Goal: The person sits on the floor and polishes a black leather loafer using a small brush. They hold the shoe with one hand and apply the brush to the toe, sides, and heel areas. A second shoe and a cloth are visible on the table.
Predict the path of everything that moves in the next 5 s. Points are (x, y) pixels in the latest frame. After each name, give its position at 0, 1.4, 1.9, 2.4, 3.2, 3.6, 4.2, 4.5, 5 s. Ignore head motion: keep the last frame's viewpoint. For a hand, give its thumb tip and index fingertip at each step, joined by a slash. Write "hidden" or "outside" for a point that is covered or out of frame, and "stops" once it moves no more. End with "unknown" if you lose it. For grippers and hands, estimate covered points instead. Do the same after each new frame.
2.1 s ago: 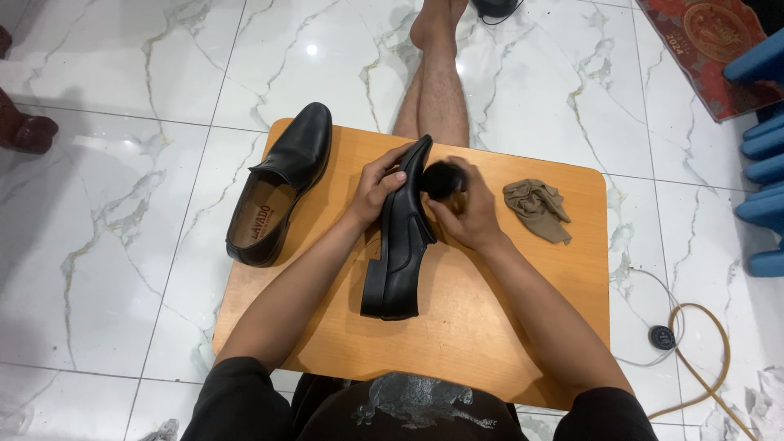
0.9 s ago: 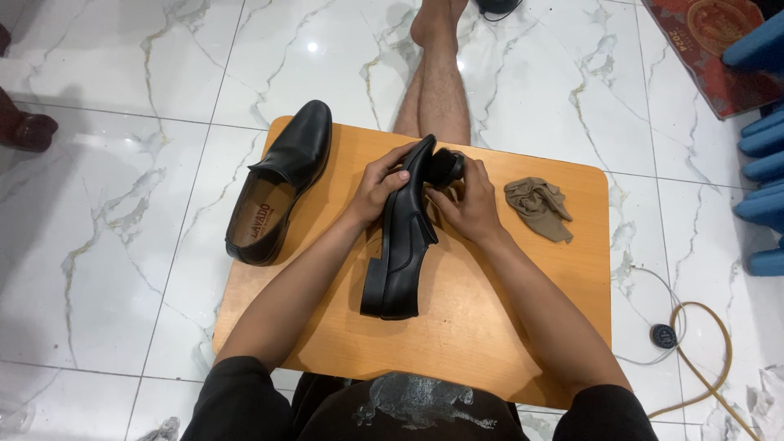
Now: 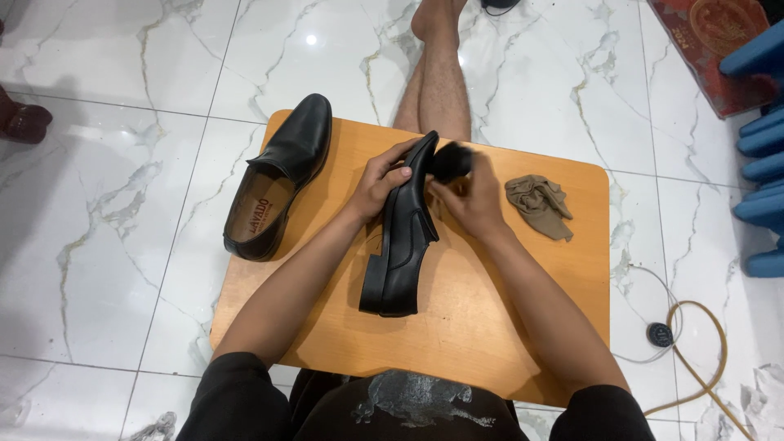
black leather loafer: (401, 229) (401, 230) (403, 232) (400, 234) (383, 247) (379, 247) (380, 241) (380, 242) (372, 240)
small round black brush: (451, 163) (450, 170) (455, 175) (435, 183) (427, 217) (408, 237) (424, 203) (424, 193) (395, 242)
left hand: (410, 171)/(423, 140) (409, 170)/(421, 139) (409, 171)/(423, 141) (406, 172)/(421, 144) (407, 187)/(434, 177) (411, 188)/(437, 176) (398, 180)/(420, 169) (411, 183)/(435, 170) (392, 175)/(427, 173)
right hand: (427, 184)/(455, 162) (428, 190)/(454, 154) (439, 186)/(452, 153) (438, 188)/(437, 172) (399, 258)/(395, 201) (381, 283)/(377, 215) (398, 244)/(402, 176) (408, 220)/(419, 162) (382, 290)/(373, 231)

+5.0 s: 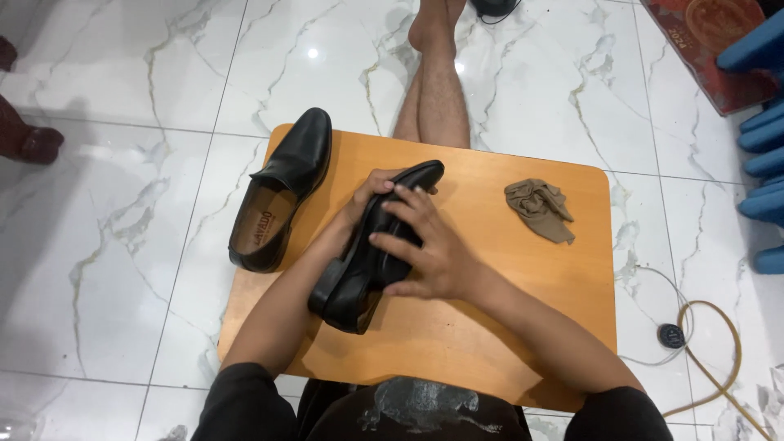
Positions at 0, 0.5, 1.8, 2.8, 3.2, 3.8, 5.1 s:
black leather loafer: (370, 246) (376, 248) (387, 245) (388, 249) (388, 249) (389, 251) (392, 239)
small round black brush: (391, 249) (421, 202) (388, 263) (394, 254) (382, 281) (401, 244) (387, 299)
left hand: (388, 182)/(423, 179) (397, 190)/(425, 190) (412, 184)/(423, 156) (418, 187)/(429, 158) (420, 191)/(433, 161) (419, 191)/(434, 165) (412, 181)/(425, 150)
right hand: (379, 295)/(369, 238) (391, 240)/(398, 184) (361, 286)/(372, 236) (368, 277)/(382, 226) (360, 317)/(365, 256) (373, 272)/(393, 222) (362, 326)/(374, 277)

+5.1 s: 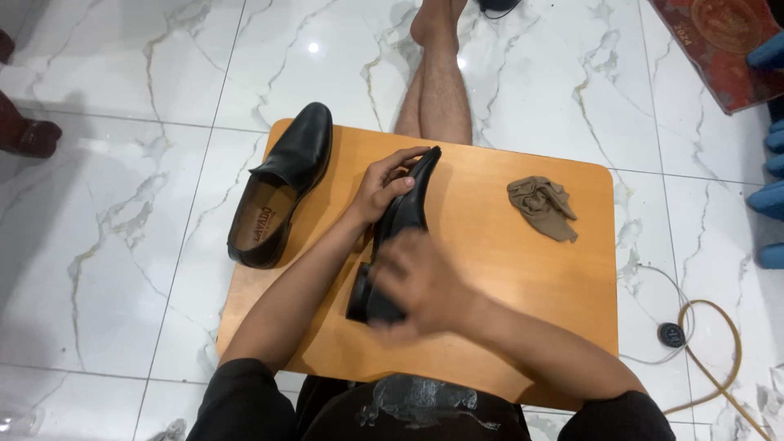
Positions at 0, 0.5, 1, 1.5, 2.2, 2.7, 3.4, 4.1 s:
small round black brush: (388, 298) (413, 232) (390, 271) (418, 212) (393, 266) (404, 257) (408, 250) (395, 272)
left hand: (414, 179)/(427, 148) (418, 181)/(429, 150) (417, 185)/(432, 154) (418, 183)/(438, 161) (418, 189)/(438, 163) (423, 187)/(438, 158) (416, 184)/(429, 157) (414, 183)/(429, 156)
right hand: (363, 325)/(375, 276) (384, 260)/(409, 206) (370, 306)/(389, 260) (393, 235)/(431, 198) (374, 292)/(402, 255) (385, 283)/(411, 248) (386, 274)/(413, 235) (378, 299)/(401, 252)

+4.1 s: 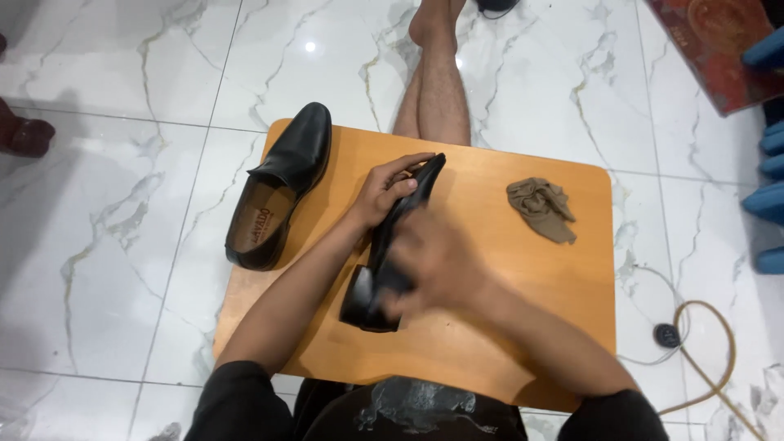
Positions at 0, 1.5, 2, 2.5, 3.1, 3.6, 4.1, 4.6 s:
small round black brush: (396, 272) (404, 226) (433, 208) (448, 175) (449, 170) (429, 180) (446, 159) (449, 150)
left hand: (415, 183)/(430, 156) (416, 180)/(433, 152) (407, 180)/(428, 153) (412, 181)/(429, 153) (412, 178)/(430, 149) (407, 176)/(429, 149) (410, 174)/(428, 146) (389, 176)/(424, 155)
right hand: (378, 299)/(402, 253) (394, 245)/(405, 195) (418, 228)/(427, 188) (442, 190)/(453, 157) (437, 194)/(454, 145) (419, 206)/(440, 151) (438, 176)/(459, 134) (447, 171)/(465, 128)

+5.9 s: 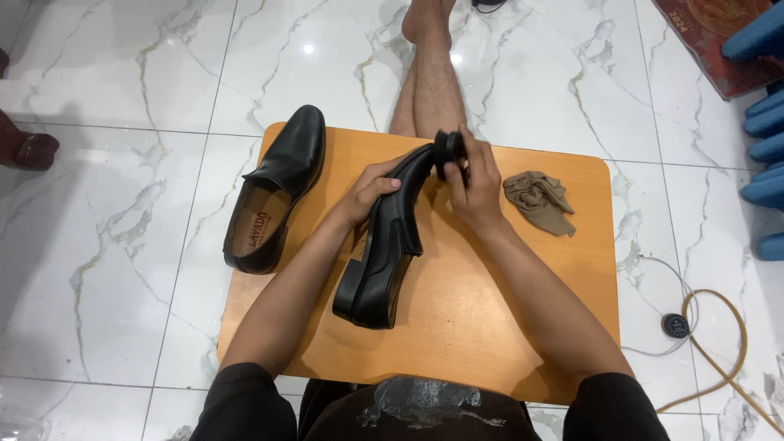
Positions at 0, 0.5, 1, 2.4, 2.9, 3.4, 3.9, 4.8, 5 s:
black leather loafer: (386, 239) (383, 233) (384, 234) (380, 221) stops
small round black brush: (448, 151) (423, 183) (433, 171) (409, 202) (414, 198) (423, 195) (409, 197) stops
left hand: (396, 182)/(419, 157) (390, 179)/(413, 155) (391, 179)/(414, 152) (367, 166)/(387, 133) (366, 166)/(387, 130) (366, 165)/(387, 128) (370, 165)/(391, 129) (372, 168)/(396, 129) (371, 166)/(398, 128)
right hand: (447, 165)/(460, 126) (417, 204)/(423, 158) (433, 187)/(435, 147) (420, 210)/(410, 175) (422, 216)/(415, 172) (435, 215)/(422, 165) (420, 211)/(413, 170) (416, 209)/(412, 168) (418, 218)/(412, 167)

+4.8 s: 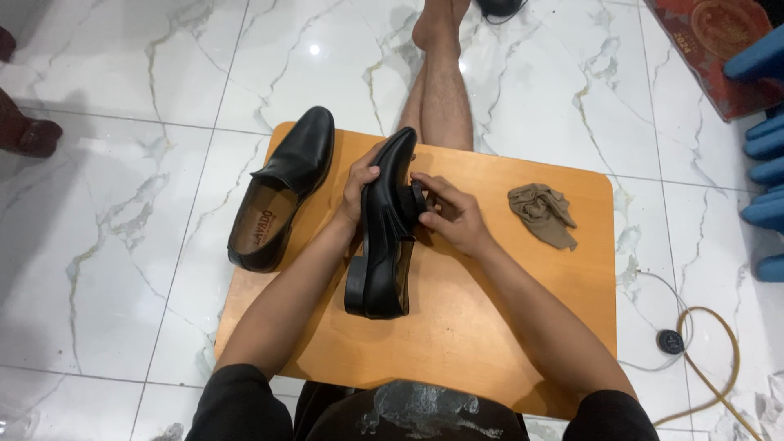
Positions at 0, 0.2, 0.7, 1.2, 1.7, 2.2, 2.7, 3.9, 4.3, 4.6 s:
black leather loafer: (382, 227) (380, 226) (382, 233) (386, 233) (391, 235) (396, 232) (393, 238) (398, 241) stops
small round black brush: (412, 201) (415, 205) (414, 193) (434, 171) (442, 164) (439, 167) (431, 189) (452, 167) (455, 160) (456, 157)
left hand: (377, 174)/(402, 135) (376, 171)/(404, 134) (384, 178)/(412, 143) (391, 179)/(415, 147) (400, 179)/(421, 148) (397, 175)/(417, 142) (396, 180)/(415, 149) (392, 181)/(417, 155) (395, 182)/(420, 159) (402, 183)/(424, 156)
right hand: (420, 215)/(417, 174) (422, 225)/(417, 173) (409, 217)/(424, 165) (427, 191)/(451, 155) (434, 184)/(456, 147) (432, 186)/(451, 149) (424, 208)/(441, 164) (438, 186)/(455, 144) (448, 173)/(463, 141) (451, 175)/(468, 140)

